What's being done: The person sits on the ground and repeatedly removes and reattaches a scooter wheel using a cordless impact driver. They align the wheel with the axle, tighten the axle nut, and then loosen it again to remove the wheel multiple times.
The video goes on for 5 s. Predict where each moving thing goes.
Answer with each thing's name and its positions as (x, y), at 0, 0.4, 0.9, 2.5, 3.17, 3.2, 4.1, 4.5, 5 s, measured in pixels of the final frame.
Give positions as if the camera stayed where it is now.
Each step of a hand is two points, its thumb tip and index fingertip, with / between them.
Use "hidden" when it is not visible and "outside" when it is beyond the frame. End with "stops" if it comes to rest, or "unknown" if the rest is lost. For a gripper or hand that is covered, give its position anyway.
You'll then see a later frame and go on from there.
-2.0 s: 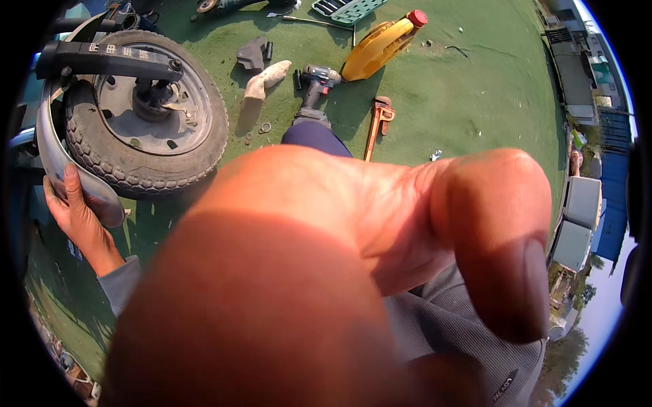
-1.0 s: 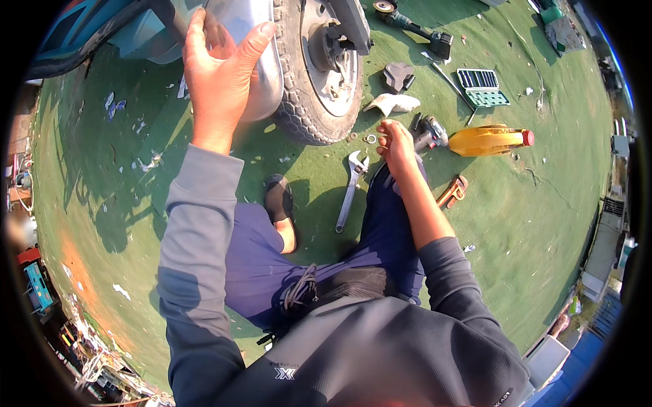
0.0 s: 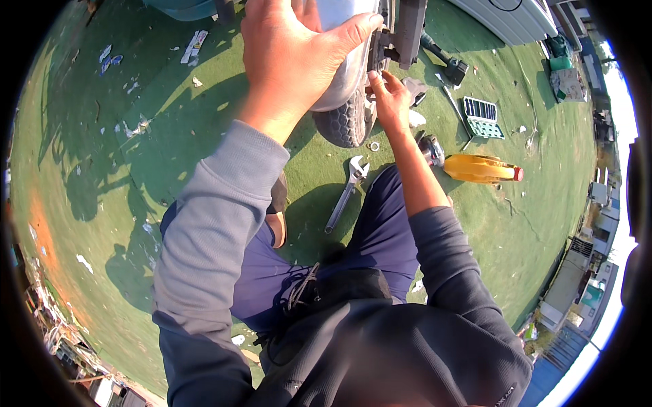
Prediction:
scooter front wheel with black tire: (348, 95) (350, 94) (348, 101) (348, 120) (353, 122) (353, 122) (364, 121) (386, 114) (408, 111)
silver metal fender: (336, 56) (337, 58) (339, 57) (349, 47) (357, 67) (357, 67) (360, 81) (367, 60) (373, 30)
left hand: (359, 15)/outside (359, 21)/outside (358, 21)/outside (357, 18)/outside (362, 10)/outside (367, 11)/outside (381, 27)/outside (396, 32)/outside (383, 21)/outside
right hand: (369, 74)/(381, 71) (372, 73)/(379, 71) (372, 73)/(378, 71) (375, 75)/(382, 67) (375, 75)/(383, 70) (376, 75)/(384, 68) (377, 73)/(381, 69) (382, 69)/(376, 74) (423, 95)/(416, 92)

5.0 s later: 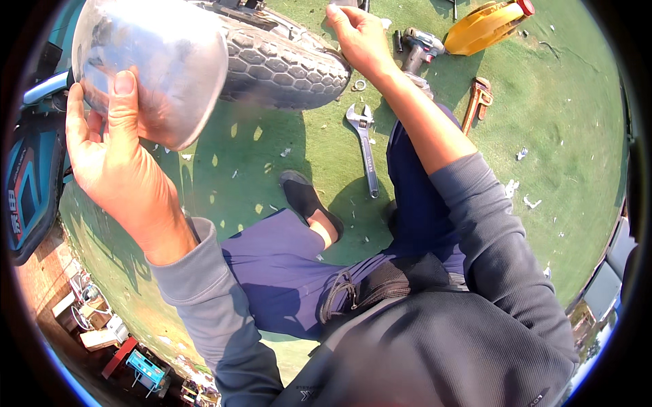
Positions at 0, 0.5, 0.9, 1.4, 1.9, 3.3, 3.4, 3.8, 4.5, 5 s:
scooter front wheel with black tire: (280, 61) (278, 41) (275, 29) (265, 31) (277, 28) (278, 17) (277, 17) (287, 7) (298, 2) outside
silver metal fender: (153, 66) (129, 45) (124, 42) (119, 53) (132, 27) (135, 21) (134, 23) outside outside outside
left hand: (122, 80)/(90, 82) (104, 46)/(87, 57) (101, 39)/(89, 46) (104, 69)/(80, 63) (163, 80)/(81, 63) (198, 84)/(81, 67) (200, 80)/(81, 63) (206, 49)/(87, 42) (201, 24)/(106, 15) (202, 20)/(104, 14)
right hand: (326, 10)/(327, 12) (318, 87)/(340, 21) (304, 87)/(338, 11) (305, 89)/(333, 19) (306, 82)/(338, 11) (314, 80)/(337, 19) (315, 80)/(338, 19) (323, 64)/(348, 3) (329, 49)/outside (332, 50)/outside

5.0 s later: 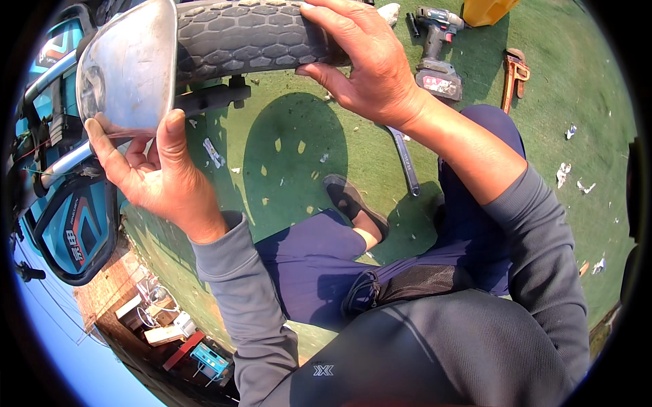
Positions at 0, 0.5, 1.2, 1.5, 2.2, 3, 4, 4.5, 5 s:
scooter front wheel with black tire: (255, 39) (251, 37) (256, 37) (237, 43) (238, 43) (235, 46) (248, 25) (279, 28) (274, 26)
silver metal fender: (128, 69) (127, 72) (131, 71) (122, 56) stops
left hand: (169, 107)/(100, 118) (172, 112)/(98, 125) (154, 114)/(105, 116) (147, 134)/(162, 132) (171, 99)/(184, 93) (217, 97)/(218, 103) unknown
right hand: (313, 71)/(309, 10) (312, 68)/(309, 5) (320, 24)/outside (304, 18)/outside (313, 3)/outside (307, 7)/outside (258, 30)/outside (279, 37)/outside (293, 34)/outside

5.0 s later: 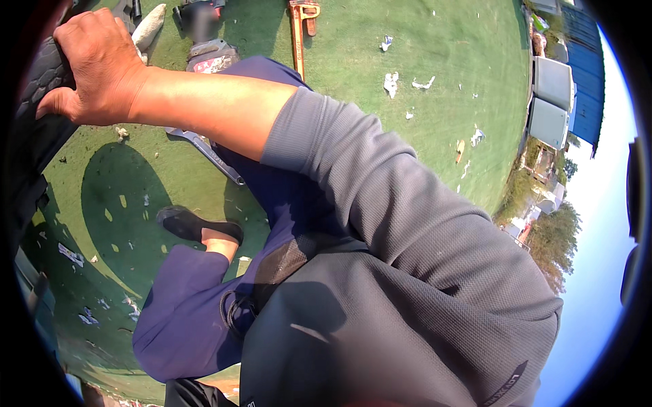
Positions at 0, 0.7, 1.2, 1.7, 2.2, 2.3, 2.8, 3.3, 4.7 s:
scooter front wheel with black tire: (41, 102) (42, 157) (38, 169) (35, 170) (47, 121) (46, 96) hidden hidden hidden
right hand: (53, 102)/(74, 28) (79, 173)/(59, 94) (94, 198)/(68, 130) (92, 194)/(67, 125) (71, 138)/(66, 58) (61, 101)/(74, 26) unknown

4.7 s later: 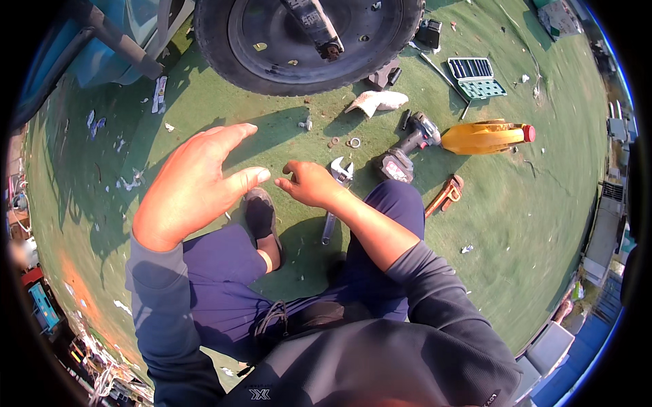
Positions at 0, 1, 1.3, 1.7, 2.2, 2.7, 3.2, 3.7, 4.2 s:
black deep socket: (394, 76) (394, 76) (394, 76) (394, 76) (394, 76) (394, 76) (394, 76) (394, 76) (405, 90)
left hand: (258, 176)/(249, 129) (271, 177)/(262, 133) (268, 179)/(260, 135) (271, 178)/(265, 134) (273, 179)/(266, 134) (289, 164)/(288, 118) (311, 157)/(317, 116) (242, 191)/(245, 145) (227, 225)/(218, 183)
right hand: (278, 184)/(289, 173) (282, 185)/(291, 175) (280, 185)/(290, 176) (283, 184)/(293, 175) (284, 184)/(294, 174) (308, 160)/(319, 151) (444, 168)/(442, 174) (391, 94)/(392, 86) (404, 84)/(403, 90)

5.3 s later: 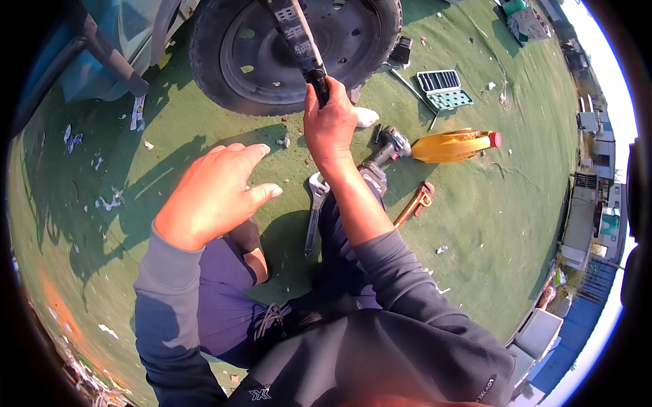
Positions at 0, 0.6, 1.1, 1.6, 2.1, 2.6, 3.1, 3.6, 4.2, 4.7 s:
cordless impact driver: (385, 155) (384, 154) (413, 135) (354, 161) (341, 156) (334, 148) (333, 151) (330, 149) (326, 151) (323, 150)
black deep socket: (321, 89) (327, 99) (327, 99) (327, 99) (328, 100) (326, 94) (322, 90) (325, 91) stops
left hand: (265, 192)/(258, 152) (247, 227)/(240, 182) (275, 152)/(259, 130) (314, 88)/(318, 108) (320, 87)/(325, 97) (319, 87)/(325, 97) (274, 70)/(273, 70) (260, 69)/(263, 68) (254, 70)/(258, 67) (250, 70)/(255, 67)
right hand: (311, 90)/(328, 79) (376, 146)/(396, 159) (399, 126)/(399, 127) (334, 167)/(339, 154) (330, 157)/(336, 143) (320, 153)/(330, 144) (320, 151)/(332, 144) (318, 152)/(330, 146) stops

